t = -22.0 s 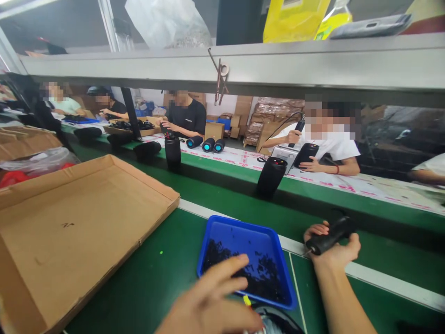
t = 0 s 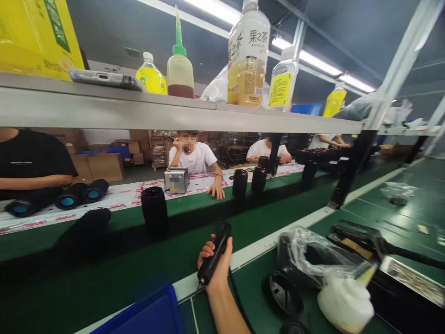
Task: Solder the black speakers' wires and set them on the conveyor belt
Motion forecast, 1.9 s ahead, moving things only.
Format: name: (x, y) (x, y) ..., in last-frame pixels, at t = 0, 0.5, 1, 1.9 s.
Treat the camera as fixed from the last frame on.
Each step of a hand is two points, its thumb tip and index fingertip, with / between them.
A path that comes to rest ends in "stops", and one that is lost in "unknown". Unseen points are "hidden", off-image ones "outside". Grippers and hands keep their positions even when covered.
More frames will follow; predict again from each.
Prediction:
black cylindrical speaker: hidden (89, 261) (125, 221) (134, 219)
black cylindrical speaker: (85, 234) (85, 234) (85, 234) (97, 226)

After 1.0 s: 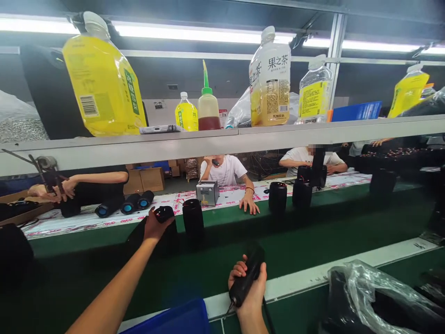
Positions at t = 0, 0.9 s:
black cylindrical speaker: (138, 236) (147, 231)
left hand: (168, 214)/(163, 210) (146, 236)/(143, 234)

